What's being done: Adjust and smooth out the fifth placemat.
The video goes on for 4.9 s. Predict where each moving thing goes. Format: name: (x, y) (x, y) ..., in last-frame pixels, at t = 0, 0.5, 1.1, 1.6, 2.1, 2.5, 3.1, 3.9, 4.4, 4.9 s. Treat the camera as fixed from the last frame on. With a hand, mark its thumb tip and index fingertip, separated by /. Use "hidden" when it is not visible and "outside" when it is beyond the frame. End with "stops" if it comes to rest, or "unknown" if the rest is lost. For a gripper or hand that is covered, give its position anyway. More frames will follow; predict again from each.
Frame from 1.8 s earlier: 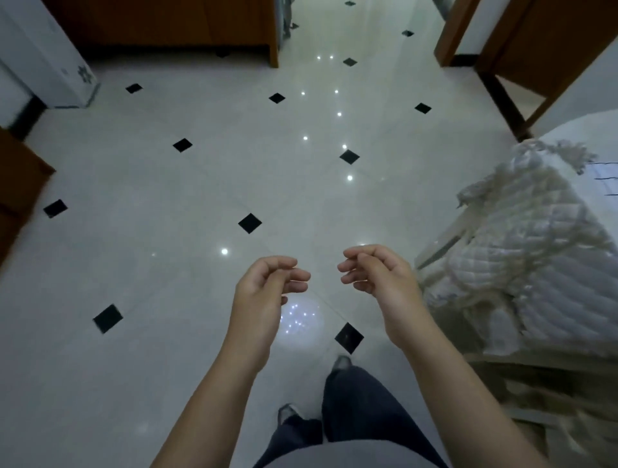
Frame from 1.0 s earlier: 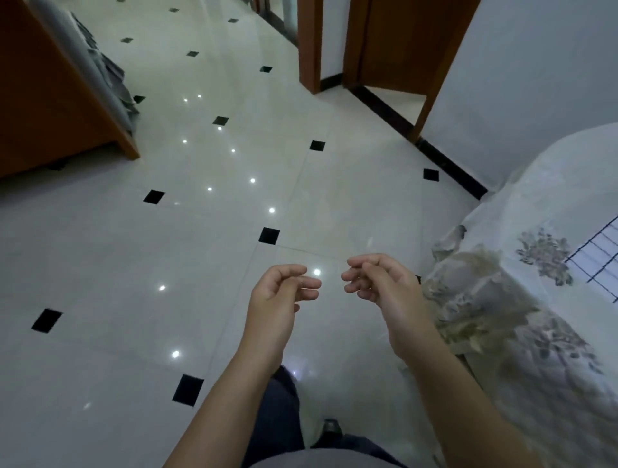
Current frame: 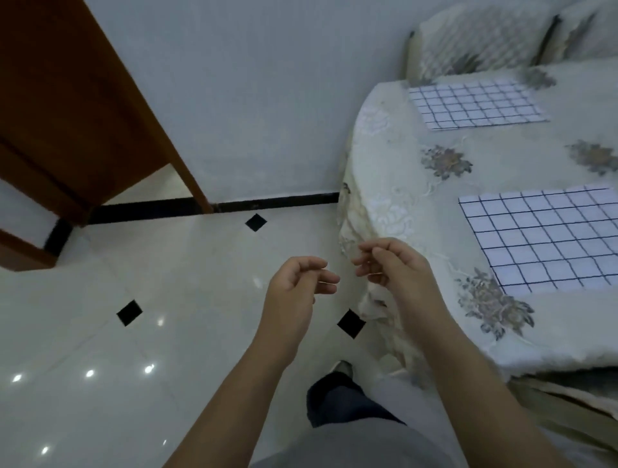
white grid placemat: (548, 238) (548, 238) (548, 238) (548, 238) (559, 228) (555, 226) (556, 227) (555, 230) (551, 232) (553, 226)
left hand: (314, 270)/(332, 264) (400, 162)/(414, 161) (459, 151)/(466, 158) (494, 204)/(518, 200) (488, 215)/(503, 212) (492, 205)/(502, 204) (516, 202)/(530, 203) (555, 196)/(557, 196) (524, 207)/(513, 197) (519, 199)/(522, 191)
right hand: (373, 250)/(357, 248) (470, 168)/(456, 155) (506, 175)/(502, 158) (520, 212)/(544, 213) (511, 237)/(531, 247) (536, 259)/(550, 277) (560, 246)/(586, 260) (600, 235)/outside (566, 259)/(593, 270) (566, 247)/(583, 270)

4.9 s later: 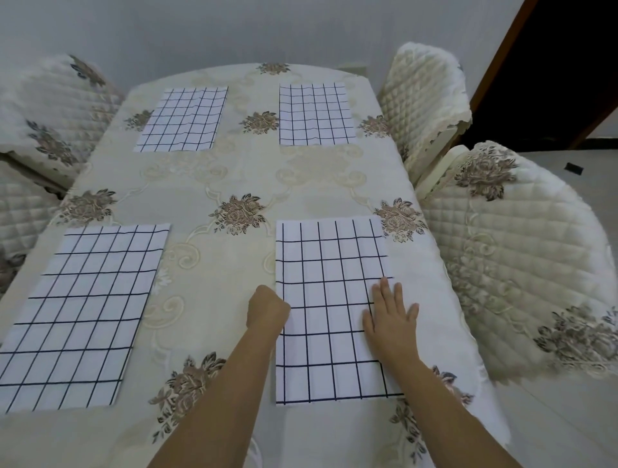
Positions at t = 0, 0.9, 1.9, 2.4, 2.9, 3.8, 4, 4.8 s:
white grid placemat: (83, 311) (83, 311) (79, 310) (80, 310) (87, 310) (98, 313) (106, 312) (118, 310)
left hand: (279, 307)/(275, 305) (303, 320)/(294, 288) (95, 347)/(111, 329) (112, 352)/(125, 319) (127, 382)/(134, 314) (146, 365)/(152, 315) (121, 338)/(135, 312) (52, 343)/(66, 326)
right hand: (368, 307)/(373, 288) (341, 328)/(348, 311) (133, 328)/(127, 336) (122, 319)/(113, 334) (145, 316)/(133, 325) (161, 319)/(141, 332) (162, 314)/(167, 317) (149, 341)/(170, 310)

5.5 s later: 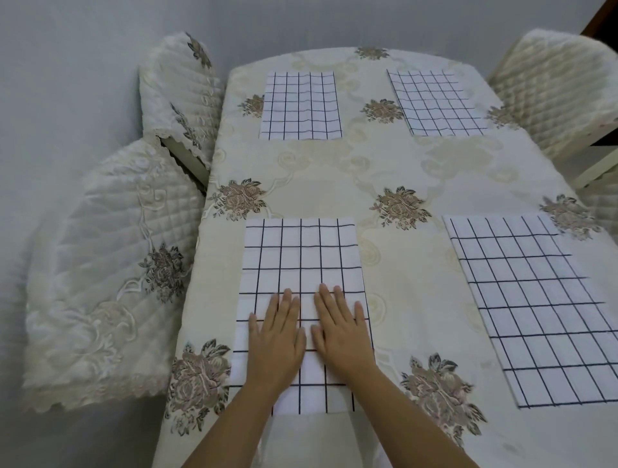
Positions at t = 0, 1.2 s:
left hand: (298, 321)/(293, 300) (264, 262)/(257, 256)
right hand: (315, 323)/(319, 293) (344, 255)/(347, 251)

